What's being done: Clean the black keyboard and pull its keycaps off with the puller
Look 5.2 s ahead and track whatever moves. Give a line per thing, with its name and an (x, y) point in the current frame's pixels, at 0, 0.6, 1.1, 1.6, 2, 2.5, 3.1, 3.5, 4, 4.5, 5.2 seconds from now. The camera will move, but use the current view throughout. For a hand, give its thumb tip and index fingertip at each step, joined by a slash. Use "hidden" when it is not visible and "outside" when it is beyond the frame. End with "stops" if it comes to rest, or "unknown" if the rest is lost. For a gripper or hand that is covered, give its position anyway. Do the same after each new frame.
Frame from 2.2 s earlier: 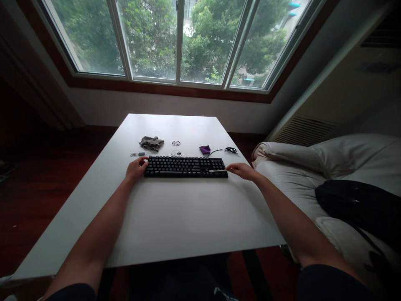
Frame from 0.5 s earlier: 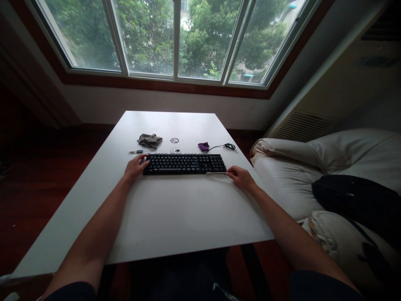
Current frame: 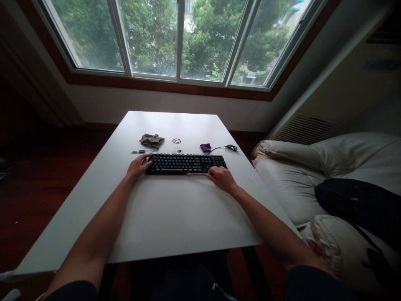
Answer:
thin white cleaning brush: (197, 174) (168, 175) (159, 175) (218, 136) (214, 138) stops
purple cloth: (206, 147) (206, 147) (206, 147) (206, 147) (206, 147) (195, 144) (149, 158) (147, 167) (153, 158) (152, 158) (156, 176)
right hand: (208, 175)/(211, 176) (179, 176)/(181, 177) (170, 173)/(172, 173) (221, 140)/(219, 139) (215, 142)/(215, 139) (193, 144)/(196, 143) (152, 157)/(149, 157) (150, 167)/(145, 166) (158, 159)/(154, 159) (160, 162)/(154, 161) (160, 176)/(153, 175)

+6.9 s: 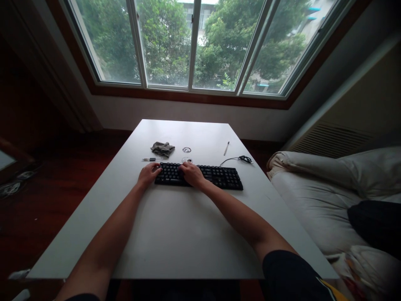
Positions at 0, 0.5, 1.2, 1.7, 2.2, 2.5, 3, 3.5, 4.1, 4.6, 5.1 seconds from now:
purple cloth: (181, 171) (191, 173) (162, 165) (187, 167) (231, 169) (209, 165) (164, 168) (193, 172) (234, 171) (166, 170) (191, 173)
right hand: (185, 172)/(179, 170) (194, 170)/(188, 171) (165, 164)/(162, 163) (191, 165)/(185, 166) (235, 169)/(229, 170) (213, 164)/(209, 164) (166, 167)/(162, 166) (197, 169)/(190, 172) (239, 171)/(230, 172) (172, 170)/(166, 171) (197, 173)/(190, 176)

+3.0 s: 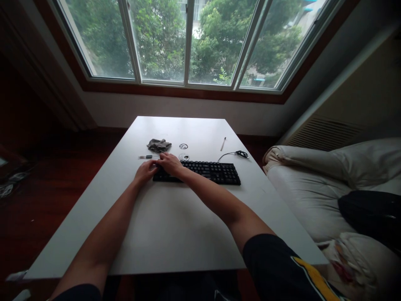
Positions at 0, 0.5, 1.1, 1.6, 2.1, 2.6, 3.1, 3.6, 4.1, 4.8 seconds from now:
purple cloth: (160, 165) (189, 168) (230, 166) (162, 167) (187, 170) (236, 171) (177, 175) (183, 174) (232, 176) (235, 177)
right hand: (161, 164)/(157, 164) (193, 165)/(187, 169) (235, 166)/(226, 167) (168, 167)/(162, 169) (193, 169)/(186, 172) (244, 174)/(235, 174) (184, 174)/(174, 176) (190, 175)/(181, 178) (239, 180)/(231, 178) (238, 177)/(233, 173)

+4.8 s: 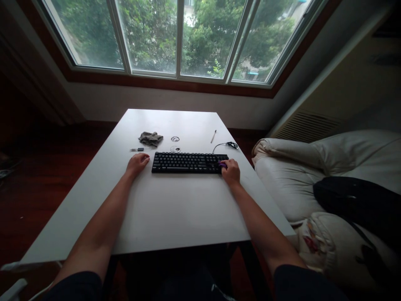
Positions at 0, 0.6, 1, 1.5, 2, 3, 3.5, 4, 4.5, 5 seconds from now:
purple cloth: (222, 166) (224, 168) (203, 174) (213, 165) (205, 165) (204, 164) (208, 165) (201, 168) (192, 177) (193, 174)
left hand: (149, 159)/(149, 158) (151, 160)/(151, 159) (153, 162)/(152, 155) (157, 166)/(157, 156) (158, 171)/(158, 157) stops
right hand: (224, 166)/(221, 162) (224, 169)/(225, 166) (206, 175)/(203, 170) (215, 164)/(212, 163) (208, 164)/(203, 163) (208, 164)/(201, 162) (211, 164)/(205, 160) (201, 169)/(200, 166) (196, 177)/(190, 174) (196, 174)/(192, 171)

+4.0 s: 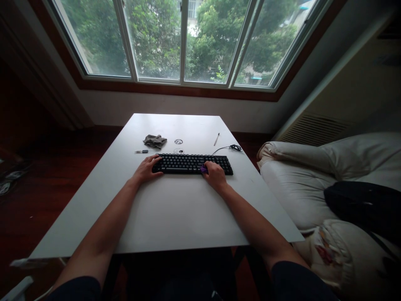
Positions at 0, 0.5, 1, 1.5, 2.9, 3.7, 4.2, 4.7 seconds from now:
black keyboard: (193, 165) (193, 165) (193, 165) (193, 165) (186, 165) (183, 167) stops
purple cloth: (204, 170) (195, 178) (197, 176) (162, 175) (216, 143) stops
left hand: (162, 173)/(162, 158) (162, 173)/(162, 158) (162, 173)/(162, 158) (158, 171)/(160, 157) (150, 158)/(151, 158) (137, 154)/(140, 152) (141, 157)/(141, 154) (137, 157)/(137, 159)
right hand: (204, 171)/(203, 168) (199, 178)/(193, 175) (199, 176)/(195, 172) (162, 174)/(162, 174) (221, 154)/(220, 155) (221, 155)/(219, 156) (221, 155)/(219, 156) (218, 155)/(216, 155)

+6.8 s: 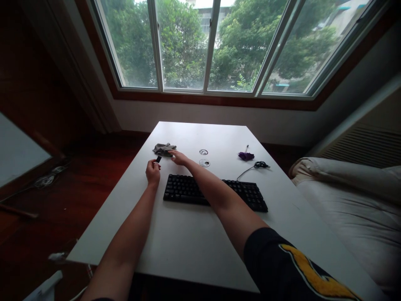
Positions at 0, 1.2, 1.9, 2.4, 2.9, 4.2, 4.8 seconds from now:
keycap puller: (157, 161) (240, 165) (272, 183) (265, 182) (266, 184) (267, 184) (240, 174)
crumpled gray cloth: (165, 150) (165, 150) (165, 150) (166, 149) (154, 151) stops
coiled black keyboard cable: (261, 165) (261, 165) (293, 194) (293, 204) stops
left hand: (157, 163)/(158, 161) (169, 166)/(171, 165) (171, 164)/(170, 158) (174, 160)/(174, 155) (166, 163)/(167, 162) (179, 170)/(180, 172) (173, 170)/(176, 170)
right hand: (172, 160)/(168, 153) (237, 167)/(236, 163) (272, 181)/(271, 179) (265, 182)/(261, 177) (263, 182)/(260, 179) (263, 182)/(261, 181) (234, 173)/(232, 171)

